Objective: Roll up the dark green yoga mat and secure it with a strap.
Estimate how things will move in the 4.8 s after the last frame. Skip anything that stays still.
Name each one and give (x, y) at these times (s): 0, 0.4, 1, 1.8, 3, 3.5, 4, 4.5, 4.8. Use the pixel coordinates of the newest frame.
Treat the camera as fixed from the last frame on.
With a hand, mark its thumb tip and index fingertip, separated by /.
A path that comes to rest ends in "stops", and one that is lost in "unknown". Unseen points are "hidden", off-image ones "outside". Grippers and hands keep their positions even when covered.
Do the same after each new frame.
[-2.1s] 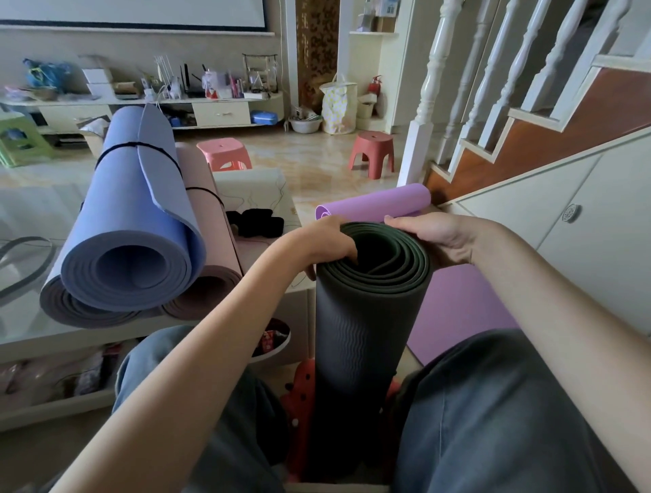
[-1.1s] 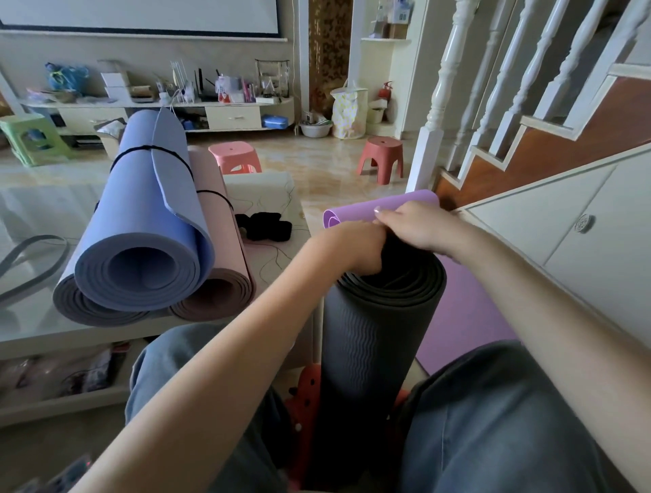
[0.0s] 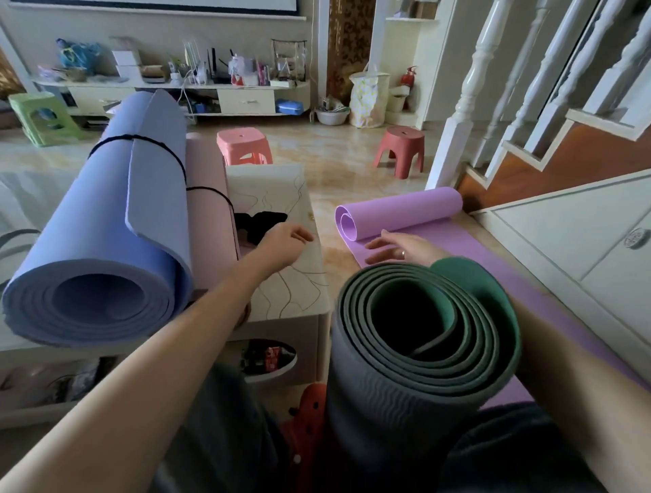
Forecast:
black elastic loop strap: hidden hidden (340, 273) (348, 338) (348, 338) (348, 338) (348, 338) (348, 338) (349, 343)
black fabric wrap: (259, 224) (268, 225) (310, 226) (343, 262) (270, 254) stops
left hand: (297, 243)/(311, 241) (275, 246)/(276, 219) (293, 198)/(294, 195) (315, 221)/(313, 226) unknown
right hand: (379, 232)/(368, 249) (309, 238)/(305, 231) (299, 237)/(310, 211) (356, 227)/(356, 239) (381, 286)/(373, 285) (396, 300)/(387, 301) (373, 325)/(370, 317) (361, 341)/(361, 325) (364, 337)/(362, 337)

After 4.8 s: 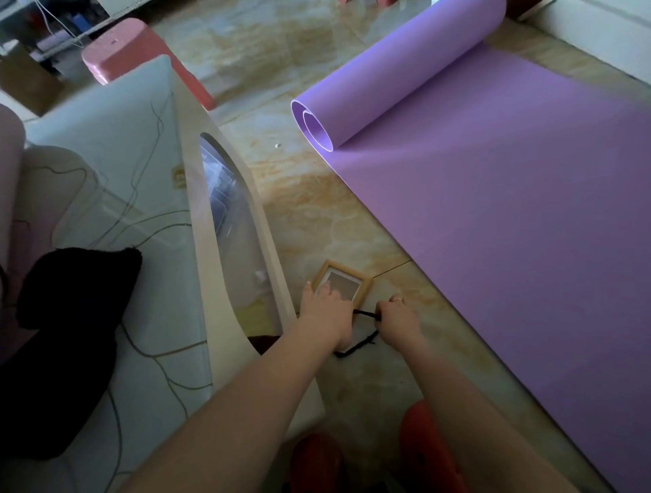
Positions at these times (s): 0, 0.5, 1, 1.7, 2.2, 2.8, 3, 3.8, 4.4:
black elastic loop strap: (358, 333) (354, 291) hidden hidden hidden hidden hidden hidden hidden
left hand: (339, 322)/(343, 299) (340, 270)/(334, 279) unknown
right hand: (379, 316)/(377, 313) (386, 261)/(389, 266) unknown

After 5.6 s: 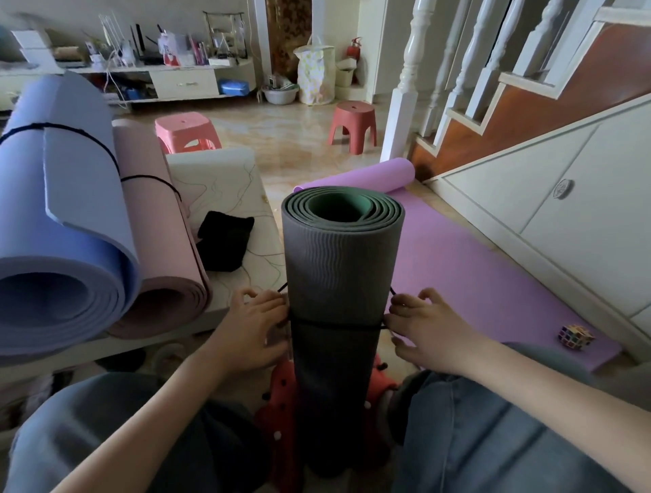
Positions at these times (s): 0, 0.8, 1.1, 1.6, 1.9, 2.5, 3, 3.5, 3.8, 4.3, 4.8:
dark green yoga mat: (336, 320) (336, 320) (336, 320) (336, 320) (336, 320) (336, 325) (334, 320) (327, 314) (328, 309) (329, 303) (334, 302)
black elastic loop strap: (336, 324) (336, 344) (336, 346) (334, 348) (331, 345) (335, 349) (334, 341) (330, 343) (328, 341) (329, 342) (334, 341)
left hand: (286, 342)/(290, 324) (282, 363)/(293, 327) (289, 325)/(297, 331) (296, 321)/(299, 335) (287, 325)/(286, 340) (298, 339)/(302, 358) (311, 339)/(313, 346) (296, 335)/(300, 346) (289, 317)/(298, 337) (290, 309)/(299, 321) (295, 313)/(302, 319)
right hand: (397, 347)/(393, 333) (407, 365)/(372, 331) (389, 371)/(372, 326) (372, 315)/(366, 328) (371, 317)/(374, 330) (369, 357)/(365, 369) (345, 344)/(333, 359) (364, 330)/(349, 357) (361, 325)/(352, 341) (368, 326)/(363, 338) (364, 305)/(359, 314)

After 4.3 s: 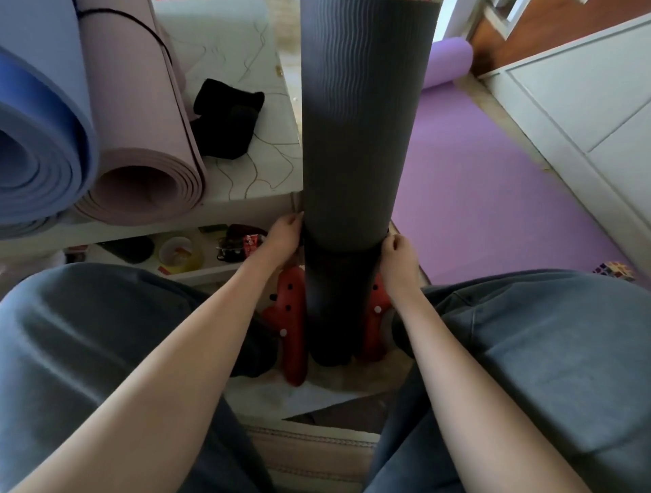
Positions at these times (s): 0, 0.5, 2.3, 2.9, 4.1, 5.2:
dark green yoga mat: (349, 208) (353, 208) hidden (447, 318) (62, 27) outside
rolled blue yoga mat: (36, 92) (36, 92) (36, 92) (36, 92) outside outside
right hand: (391, 239)/(383, 251) (389, 215)/(382, 225) unknown

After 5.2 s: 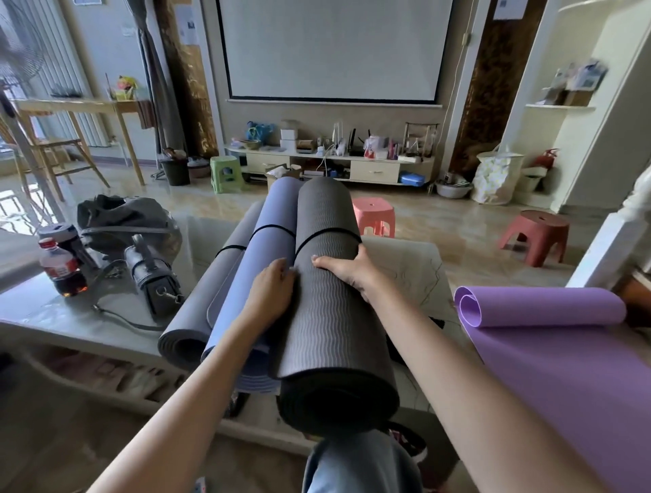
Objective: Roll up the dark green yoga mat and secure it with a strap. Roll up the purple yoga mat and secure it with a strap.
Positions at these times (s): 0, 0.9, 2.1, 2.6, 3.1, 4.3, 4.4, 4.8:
dark green yoga mat: (331, 300) (305, 274) hidden hidden hidden hidden hidden hidden
rolled blue yoga mat: (262, 269) (271, 240) hidden hidden hidden hidden hidden hidden
purple yoga mat: (570, 391) (570, 391) (570, 391) outside outside outside outside outside
left hand: (294, 269)/(295, 273) (295, 249)/(286, 245) outside outside outside outside outside (545, 430)/(552, 445)
right hand: (303, 255)/(357, 244) (326, 262)/(333, 248) outside outside outside outside outside outside

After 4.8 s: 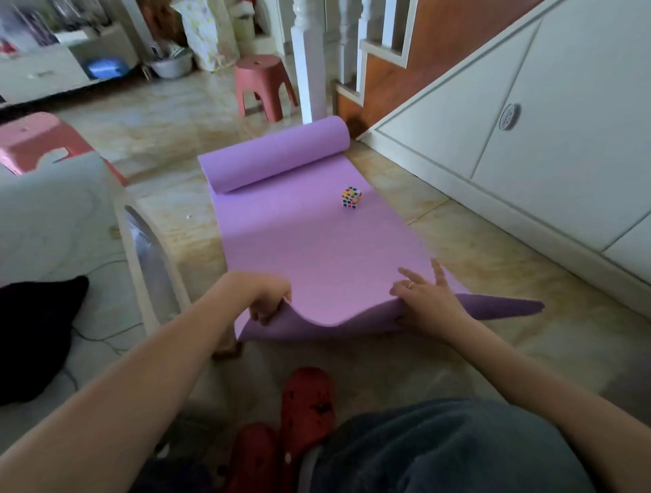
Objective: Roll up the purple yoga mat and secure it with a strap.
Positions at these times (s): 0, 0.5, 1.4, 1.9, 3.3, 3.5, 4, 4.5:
purple yoga mat: (315, 239) (253, 279) outside (297, 258) (342, 275) (344, 291) (341, 379) hidden
Rubik's cube: (351, 197) (351, 222) (385, 291) (383, 252) (459, 268) stops
left hand: (258, 315)/(274, 321) (277, 350)/(315, 250) (353, 411)/(305, 375) (349, 300)/(342, 301) (387, 311)/(380, 290) (370, 335)/(371, 335) (419, 387)/(401, 392) outside/(268, 365)
right hand: (402, 321)/(396, 286) (348, 308)/(352, 317) (353, 404)/(374, 388) (366, 300)/(383, 310) (398, 283)/(408, 274) (369, 333)/(380, 350) (418, 422)/(421, 414) (423, 438)/outside

